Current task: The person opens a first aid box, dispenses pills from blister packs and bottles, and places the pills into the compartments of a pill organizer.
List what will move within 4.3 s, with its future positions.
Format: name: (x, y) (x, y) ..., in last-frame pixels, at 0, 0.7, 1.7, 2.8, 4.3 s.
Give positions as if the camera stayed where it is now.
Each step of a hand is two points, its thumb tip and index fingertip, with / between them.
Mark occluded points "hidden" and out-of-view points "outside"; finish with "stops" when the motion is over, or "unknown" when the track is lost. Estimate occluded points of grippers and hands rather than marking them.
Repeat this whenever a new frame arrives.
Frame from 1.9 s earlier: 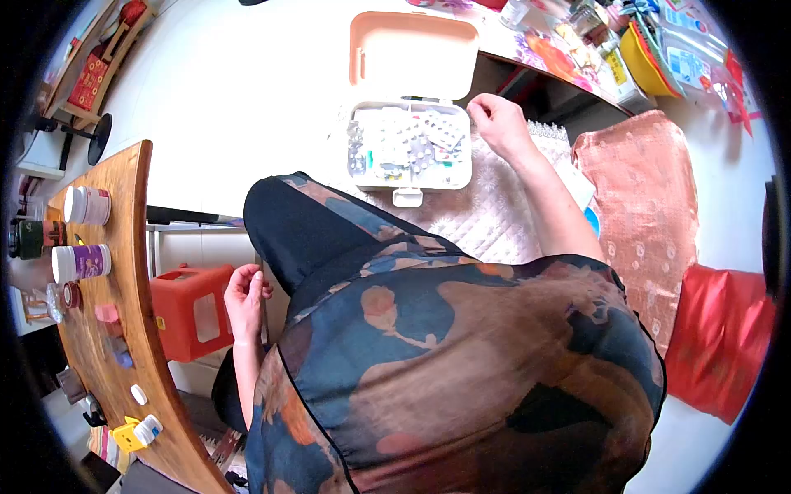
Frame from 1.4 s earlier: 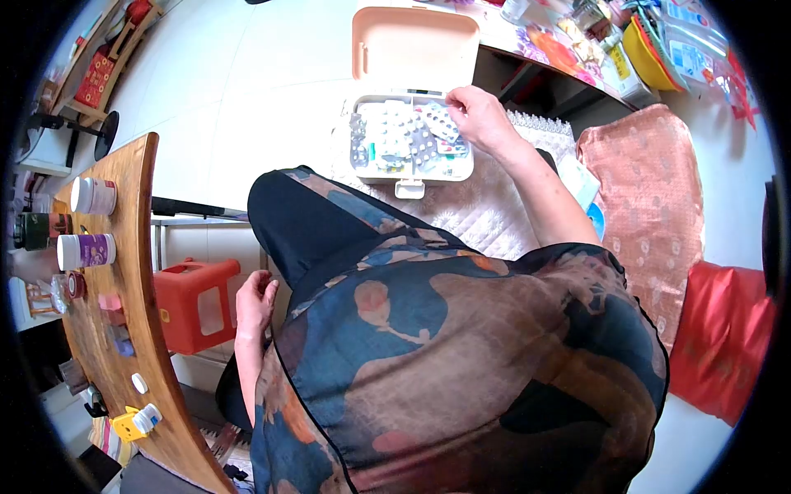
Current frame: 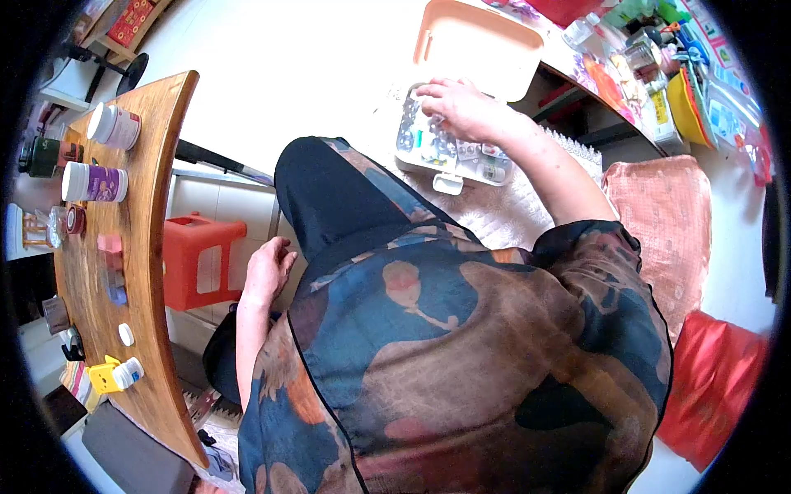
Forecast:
wide silver blister pack of round pills: (435, 131) (336, 163) (276, 251) (270, 252) (278, 255)
left hand: (292, 255)/(286, 243) (297, 245)/(295, 229) (275, 261)/(285, 253) (268, 262)/(274, 248) (278, 260)/(280, 257)
right hand: (443, 122)/(430, 113) (346, 140)/(344, 141) (272, 223)/(266, 227) (270, 223)/(266, 227) (278, 236)/(275, 242)

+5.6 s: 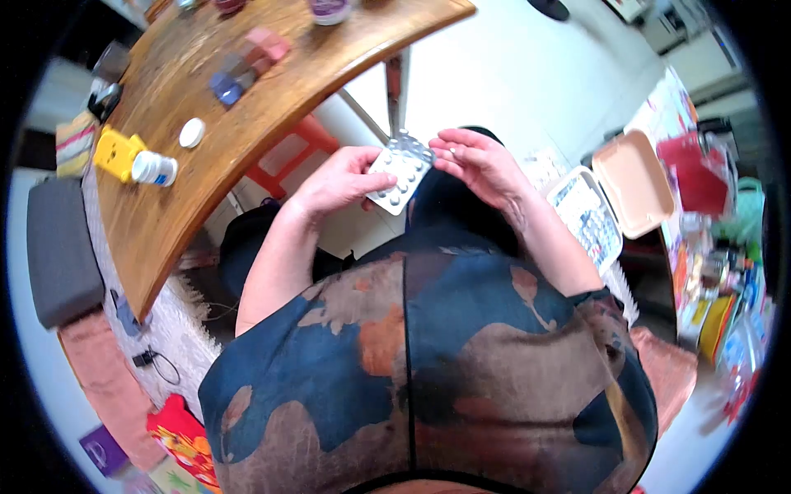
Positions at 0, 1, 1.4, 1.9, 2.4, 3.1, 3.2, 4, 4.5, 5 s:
wide silver blister pack of round pills: (399, 173) (395, 178) (396, 178) (385, 151) (428, 180) (600, 214) (602, 223) hidden hidden hidden
left hand: (398, 178)/(402, 174) (390, 187)/(392, 179) (391, 187)/(391, 180) (380, 161)/(387, 156) (419, 196)/(423, 184) (424, 198)/(420, 196) (424, 200)/(419, 199) stops
right hand: (455, 146)/(439, 136) (298, 34)/(283, 31) (261, 26)/(246, 23) (297, 21)/(284, 11) (442, 148)/(428, 163) (620, 194)/(613, 190) (624, 199)/(617, 196) (564, 220)/(586, 181) (577, 212)/(587, 179) (593, 200)/(590, 192)

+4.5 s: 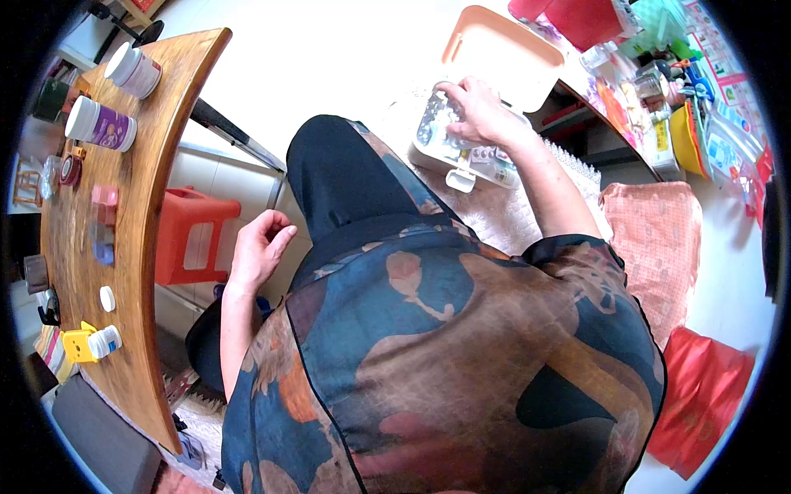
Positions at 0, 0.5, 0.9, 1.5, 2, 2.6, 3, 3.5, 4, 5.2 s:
narrow silver blister pack of large white tablets: hidden (458, 112) (445, 105) (423, 80) (291, 188) (268, 191) (258, 184) (266, 182) (277, 189) (223, 186)
left hand: (292, 229)/(286, 229) (293, 230)/(287, 229) (293, 230)/(286, 229) (293, 229)/(286, 229) (253, 213)/(274, 218) (256, 218)/(268, 222) (246, 211)/(259, 218) (258, 222)/(265, 232) (271, 225)/(274, 229) (227, 218)/(239, 225)
right hand: (452, 128)/(443, 89) (459, 105)/(453, 99) (458, 95)/(453, 91) (448, 61)/(438, 60) (296, 141)/(285, 149) (265, 147)/(257, 137) (268, 203)/(261, 208) (273, 205)/(268, 220) (279, 215)/(278, 227) (271, 172)/(255, 184)

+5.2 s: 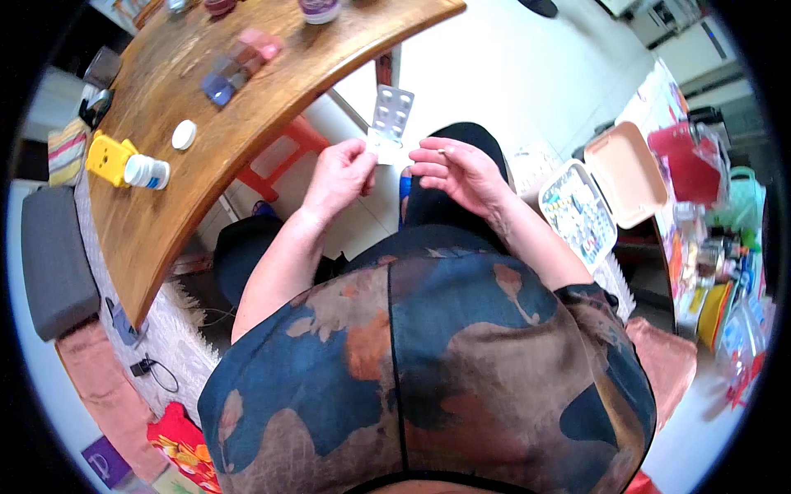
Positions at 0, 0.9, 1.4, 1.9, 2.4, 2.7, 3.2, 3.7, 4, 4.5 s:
narrow silver blister pack of large white tablets: (389, 123) (342, 103) (337, 94) (363, 111) (458, 168) (484, 177) (491, 180) (493, 173) (495, 171) (500, 179)
left hand: (374, 152)/(378, 165) (333, 142)/(340, 156) (329, 138)/(338, 147) (354, 142)/(355, 154) (428, 195)/(425, 201) (453, 200)/(453, 204) (466, 202)/(464, 206) (471, 195)/(468, 200) (473, 192)/(470, 198) (479, 198)/(473, 205)
right hand: (448, 145)/(422, 144) (276, 40)/(271, 35) (261, 40)/(262, 32) (382, 118)/(384, 117) (470, 173)/(461, 179) (496, 181)/(486, 187) (587, 221)/(592, 198) (588, 237)/(582, 207) (598, 240)/(601, 224) (622, 228)/(619, 225)

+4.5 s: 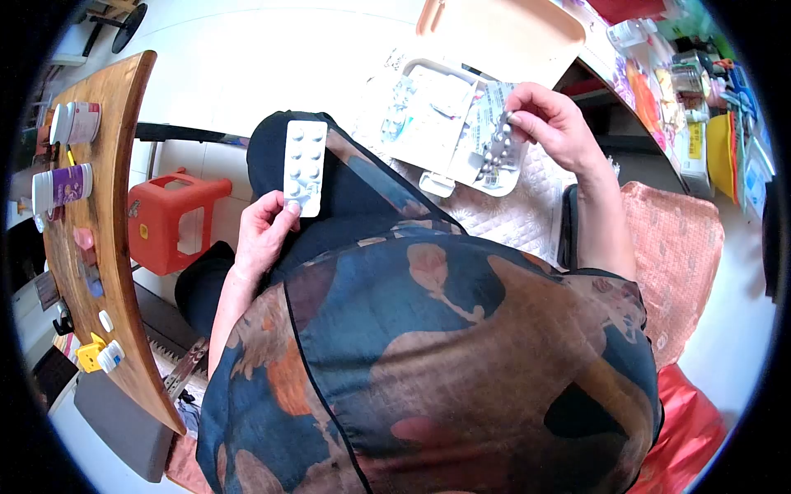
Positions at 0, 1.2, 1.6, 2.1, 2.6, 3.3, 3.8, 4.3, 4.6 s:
wide silver blister pack of round pills: (494, 128) (459, 117) (475, 107) (430, 124) stops
narrow silver blister pack of large white tablets: (304, 168) (293, 169) (292, 170) (292, 171) (371, 125) (413, 105) stops
small white blister pack: hidden (501, 135) (501, 135) (501, 135) (501, 135) (502, 117) (537, 109) (490, 125) (485, 127)
left hand: (296, 205)/(299, 213) (286, 208)/(290, 216) (286, 207)/(288, 216) (288, 209)/(290, 216) (350, 162)/(352, 148) (391, 144)/(379, 111) (377, 150)/(370, 119) (373, 154)/(367, 125) (370, 155)/(367, 129)
right hand: (515, 117)/(508, 115) (478, 90)/(473, 88) (492, 75)/(490, 78) (490, 74)/(490, 80) (532, 117)/(534, 114) (520, 109)/(521, 113) (553, 110)/(552, 117) (511, 136)/(504, 145) (526, 144)/(521, 141)

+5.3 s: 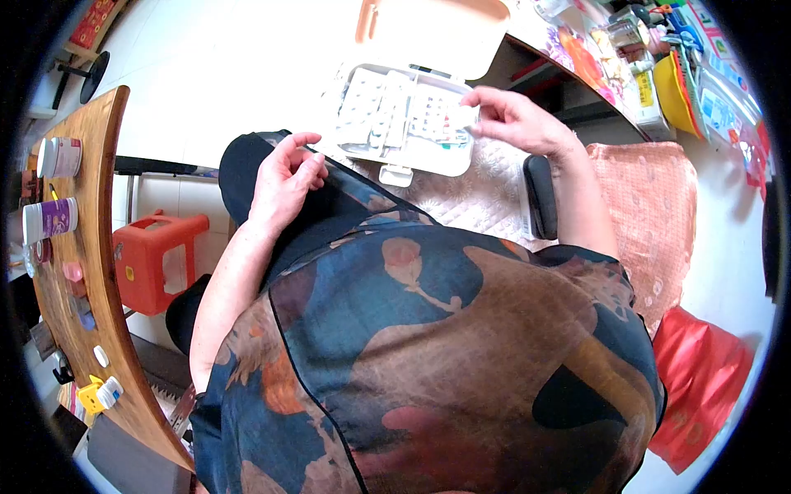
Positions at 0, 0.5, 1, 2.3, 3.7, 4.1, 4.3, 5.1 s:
small white pill bottle: (465, 117) (284, 194) (187, 241) (115, 353) (136, 307) (130, 314) (127, 327) (114, 353)
left hand: (321, 156)/(321, 139) (295, 201)/(291, 176) (188, 244)/(191, 228) (107, 360)/(108, 342) (139, 313)/(130, 295) (125, 329)/(127, 299) (122, 345)/(122, 313) (113, 368)/(107, 337)
right hand: (468, 128)/(455, 108) (280, 182)/(292, 190) (176, 235)/(209, 229) (87, 277)/(81, 276) (110, 226)/(102, 274) (107, 232)/(99, 273) (166, 230)/(161, 247) (56, 306)/(56, 307)

